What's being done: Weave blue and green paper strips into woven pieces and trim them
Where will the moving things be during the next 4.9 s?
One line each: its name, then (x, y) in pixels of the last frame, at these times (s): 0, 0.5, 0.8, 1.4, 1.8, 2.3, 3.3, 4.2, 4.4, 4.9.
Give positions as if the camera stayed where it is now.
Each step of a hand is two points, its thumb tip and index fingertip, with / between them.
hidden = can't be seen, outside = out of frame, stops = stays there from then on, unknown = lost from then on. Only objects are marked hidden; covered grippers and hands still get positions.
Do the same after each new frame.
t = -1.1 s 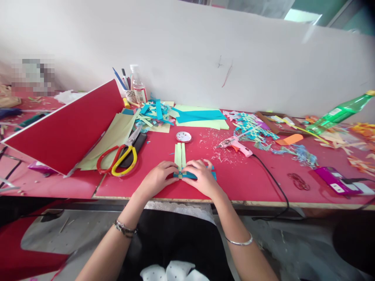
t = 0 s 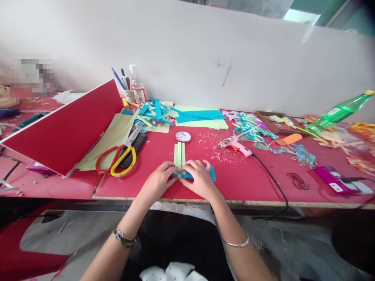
left hand: (176, 177)/(180, 171) (174, 177)/(179, 173) (174, 179)/(180, 174) (176, 178)/(173, 168) (176, 178)/(172, 171) (176, 180)/(173, 174) (176, 177)/(177, 175) (177, 175)/(177, 177) (176, 174)/(180, 169) (176, 175)/(177, 171)

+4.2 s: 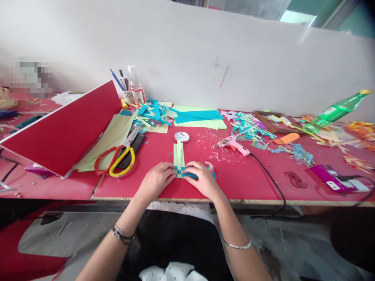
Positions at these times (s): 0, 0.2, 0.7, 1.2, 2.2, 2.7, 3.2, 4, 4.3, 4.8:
left hand: (175, 175)/(175, 177) (175, 174)/(178, 170) (174, 175)/(175, 171) (174, 175)/(175, 170) (174, 175)/(172, 171) (175, 174)/(176, 171) (175, 176)/(182, 174) (183, 170)/(178, 174) stops
right hand: (185, 176)/(183, 175) (185, 176)/(184, 175) (186, 176)/(185, 176) (185, 177)/(185, 174) (185, 177)/(184, 173) (185, 176)/(185, 174) (186, 178)/(185, 173) (196, 166)/(196, 160) (184, 178)/(184, 173) (184, 177)/(184, 174)

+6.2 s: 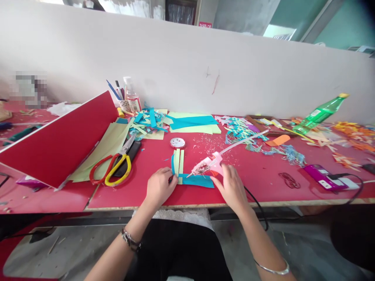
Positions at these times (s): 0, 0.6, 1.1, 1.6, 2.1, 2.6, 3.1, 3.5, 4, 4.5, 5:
pink hot glue gun: (212, 164) (204, 169) (207, 169) (210, 169) (217, 171) (225, 171) (236, 173) (243, 172) (227, 156) stops
right hand: (212, 177)/(218, 165) (207, 178)/(210, 169) (212, 177)/(212, 169) (217, 178)/(218, 169) (225, 179)/(224, 171) (232, 180)/(231, 172) (243, 183)/(241, 174) (249, 182)/(249, 171) (227, 164)/(232, 157) (192, 190)/(185, 184) (194, 190)/(189, 186)

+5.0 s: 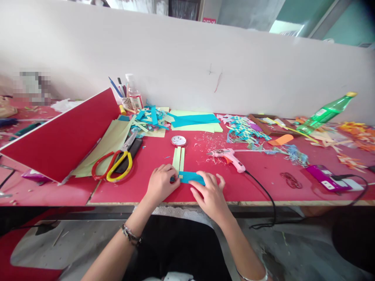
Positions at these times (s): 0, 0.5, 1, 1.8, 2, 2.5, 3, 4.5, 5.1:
blue and green woven paper piece: (184, 175) (184, 175) (184, 175) (176, 173) stops
pink hot glue gun: (229, 156) (229, 156) (229, 156) (227, 156) (227, 155) (228, 155) (230, 154) (194, 158) (200, 158)
left hand: (178, 178)/(176, 181) (177, 178)/(176, 181) (178, 179)/(176, 181) (175, 170)/(175, 168) (189, 172)/(191, 167) (195, 172)/(194, 171) (182, 162)/(181, 163) (153, 167)/(156, 170) (153, 167)/(155, 170)
right hand: (194, 188)/(189, 184) (207, 187)/(204, 186) (222, 185)/(219, 182) (230, 164)/(238, 158) (233, 165)/(235, 159) (233, 165)/(236, 158) (238, 164)/(238, 159) (201, 168)/(201, 158) (207, 167)/(207, 158)

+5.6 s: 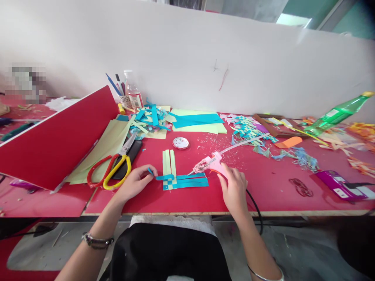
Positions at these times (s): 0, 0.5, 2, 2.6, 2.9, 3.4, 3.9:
pink hot glue gun: (213, 163) (220, 164) (234, 158) (230, 155) stops
left hand: (153, 174)/(157, 177) (154, 174)/(157, 177) (166, 179)/(170, 159) (168, 183)/(175, 178) (169, 183)/(175, 179) (169, 184)/(174, 180) (172, 187)/(174, 178)
right hand: (221, 174)/(220, 164) (229, 176)/(228, 166) (236, 168)/(243, 160) (184, 192)/(179, 179) (182, 191)/(181, 178) (188, 187)/(188, 177) (195, 186)/(196, 175)

